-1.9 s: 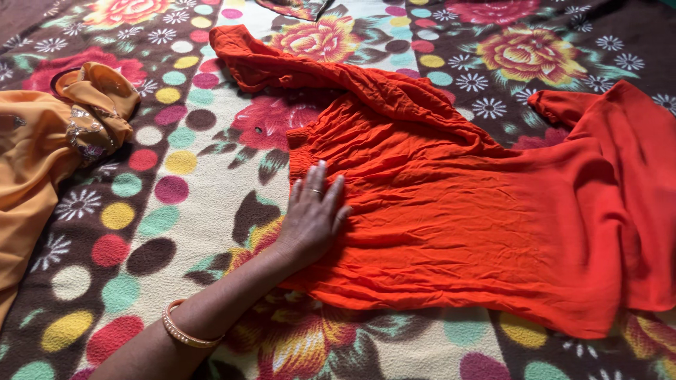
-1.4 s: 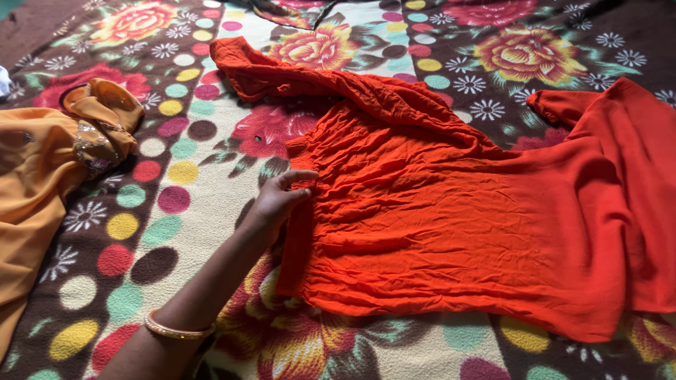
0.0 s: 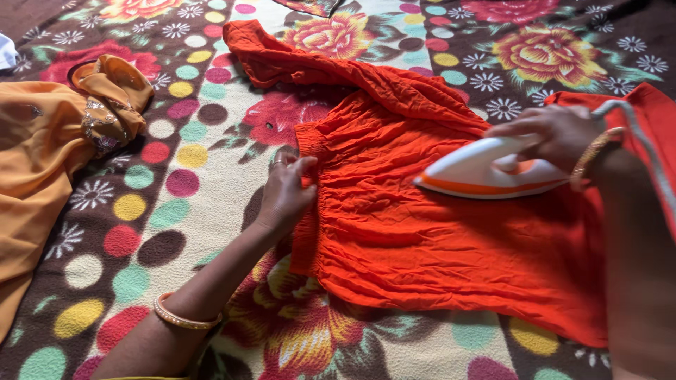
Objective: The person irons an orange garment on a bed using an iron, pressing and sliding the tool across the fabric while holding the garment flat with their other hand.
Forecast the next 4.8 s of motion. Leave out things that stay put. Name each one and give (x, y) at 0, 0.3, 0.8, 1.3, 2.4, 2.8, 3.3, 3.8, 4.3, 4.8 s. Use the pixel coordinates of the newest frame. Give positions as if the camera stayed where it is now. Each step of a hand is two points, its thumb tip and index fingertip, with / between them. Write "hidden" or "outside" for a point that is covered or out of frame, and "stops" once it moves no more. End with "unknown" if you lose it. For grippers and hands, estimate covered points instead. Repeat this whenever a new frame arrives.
orange garment: (438, 208) (441, 205) (434, 230) (440, 207) (432, 212) (440, 206) (446, 244) (451, 210) (449, 217) (441, 209)
white and orange iron: (505, 169) (546, 163) (412, 187) (565, 179) (521, 182) (548, 175) (424, 200) (580, 177) (501, 182) (531, 177)
left hand: (313, 191)/(314, 170) (321, 182)/(322, 156) (315, 186)/(317, 155) (318, 197)/(318, 160) (321, 196)/(333, 174) (317, 197)/(318, 156) (317, 190)/(313, 151) (317, 191)/(310, 154) (345, 160)/(349, 160) (348, 143)/(350, 148)
right hand: (507, 165)/(490, 134) (548, 154)/(540, 124) (404, 181)/(399, 149) (576, 164)/(555, 140) (526, 173)/(517, 145) (559, 162)/(545, 136) (416, 195)/(409, 165) (591, 165)/(573, 137) (495, 171)/(488, 143) (532, 167)/(526, 140)

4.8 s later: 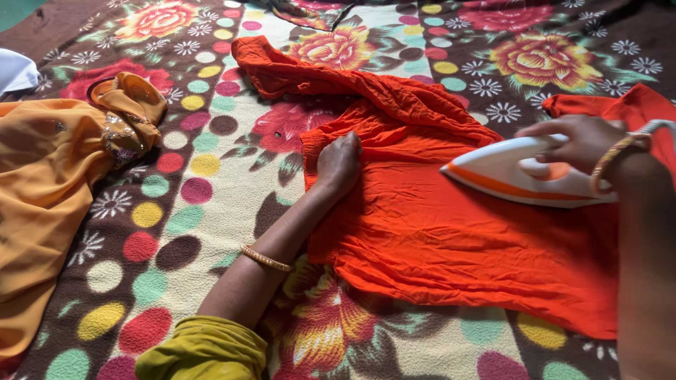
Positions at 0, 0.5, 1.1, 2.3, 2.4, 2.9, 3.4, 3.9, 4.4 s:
orange garment: (444, 206) (440, 209) (439, 224) (444, 218) (444, 207) (445, 208) (444, 223) (442, 215) (448, 203)
white and orange iron: (530, 172) (494, 172) (457, 183) (472, 177) (507, 171) (521, 174) (455, 181) (481, 176) (555, 171)
left hand: (352, 145)/(354, 150) (359, 140)/(356, 145) (349, 143)/(351, 133) (332, 194)/(327, 151) stops
right hand: (531, 163)/(524, 137) (490, 159)/(485, 136) (459, 173)/(445, 151) (474, 165)/(459, 141) (509, 164)/(502, 136) (524, 168)/(515, 143) (450, 175)/(443, 150) (480, 166)/(471, 141) (554, 158)/(545, 135)

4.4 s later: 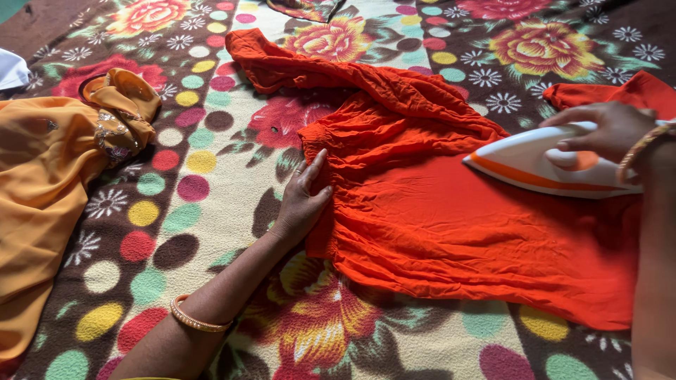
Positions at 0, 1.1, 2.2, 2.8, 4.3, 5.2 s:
white and orange iron: (557, 164) (618, 229) (567, 166) (497, 162) (505, 168) (459, 167)
left hand: (331, 190)/(324, 149) (331, 189)/(326, 150) (341, 151)/(347, 149) (365, 135)/(361, 141) (307, 164)/(299, 142) (336, 196)/(337, 160)
right hand: (556, 150)/(546, 127) (634, 220)/(621, 192) (568, 151)/(558, 128) (488, 151)/(488, 127) (506, 151)/(493, 133) (449, 150)/(444, 130)

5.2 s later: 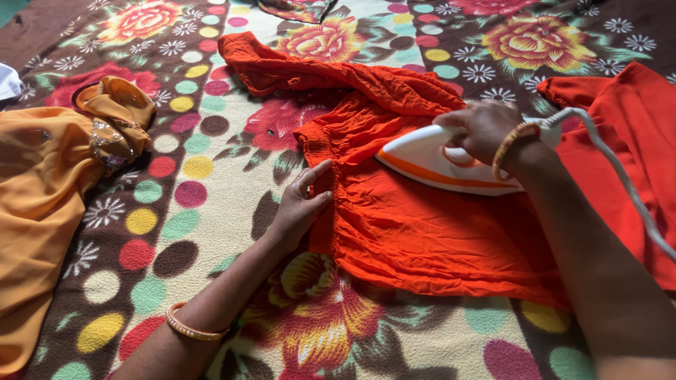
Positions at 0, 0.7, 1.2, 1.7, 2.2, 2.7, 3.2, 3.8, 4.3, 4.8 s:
orange garment: (444, 206) (442, 194) (441, 200) (436, 185) (447, 195) (447, 200) (435, 184) (432, 160) (443, 196) (444, 209)
white and orange iron: (454, 161) (506, 256) (507, 172) (521, 213) (544, 267) (485, 160) (479, 225) (453, 204) (549, 156) (446, 170)
right hand: (444, 145)/(437, 126) (519, 263)/(487, 223) (505, 167)/(520, 145) (526, 210)/(545, 192) (547, 268)/(558, 232) (485, 150)/(493, 130) (480, 224)/(488, 196) (452, 200)/(471, 181) (550, 151)/(557, 119) (441, 167)/(451, 141)

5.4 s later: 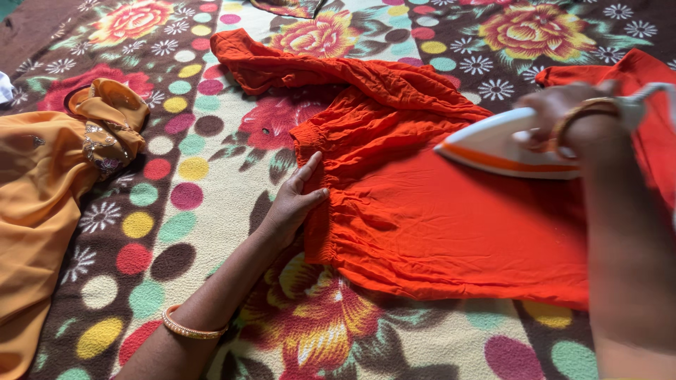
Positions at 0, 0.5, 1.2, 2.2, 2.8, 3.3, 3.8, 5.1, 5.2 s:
orange garment: (444, 193) (443, 195) (411, 178) (444, 196) (405, 162) (444, 197) (444, 195) (450, 193) (449, 194)
white and orange iron: (520, 146) (506, 153) (449, 218) (544, 150) (431, 211) (498, 150) (555, 148) (656, 150) (661, 147)
right hand: (517, 141)/(521, 111) (502, 149)/(502, 119) (458, 216)/(426, 189) (547, 140)/(537, 114) (432, 205)/(406, 179) (494, 141)/(488, 111) (561, 138)/(548, 110) (617, 128)/(618, 103) (610, 124)/(613, 100)

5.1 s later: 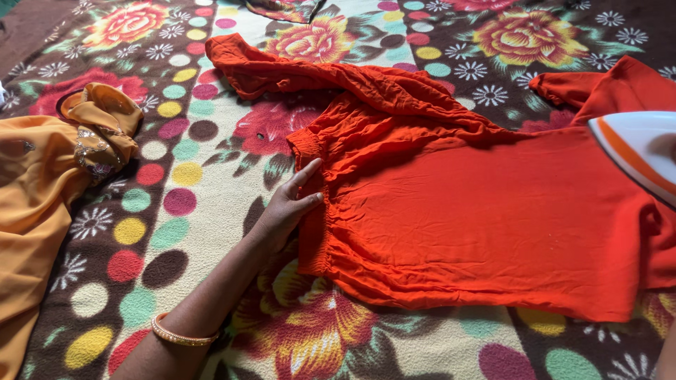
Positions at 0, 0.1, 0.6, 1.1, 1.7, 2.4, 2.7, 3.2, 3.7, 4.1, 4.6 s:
orange garment: (444, 197) (443, 198) (442, 165) (446, 145) (457, 150) (451, 147) (451, 152) (419, 129) (429, 143) (436, 149) (431, 142)
white and orange iron: (646, 153) (651, 150) (649, 138) (649, 138) (671, 159) (562, 203) (594, 203) (433, 192) (476, 199) (573, 206) (452, 204)
left hand: (323, 195)/(319, 161) (323, 194)/(320, 159) (310, 169)/(319, 121) (324, 148)/(324, 120) (316, 173)/(324, 159) (309, 190)/(325, 157) (305, 196)/(322, 161) (296, 192)/(310, 153) (300, 177)/(305, 157) (307, 172)/(309, 164) (305, 170)/(308, 159)
right hand: (608, 131)/(609, 107) (601, 128)/(604, 104) (537, 92)/(533, 83) (554, 92)/(556, 82) (655, 167)/(648, 152) (573, 189)/(555, 161) (624, 193)/(589, 167) (436, 180)/(414, 152) (494, 185)/(471, 162) (598, 192)/(572, 170) (451, 194)/(433, 160)

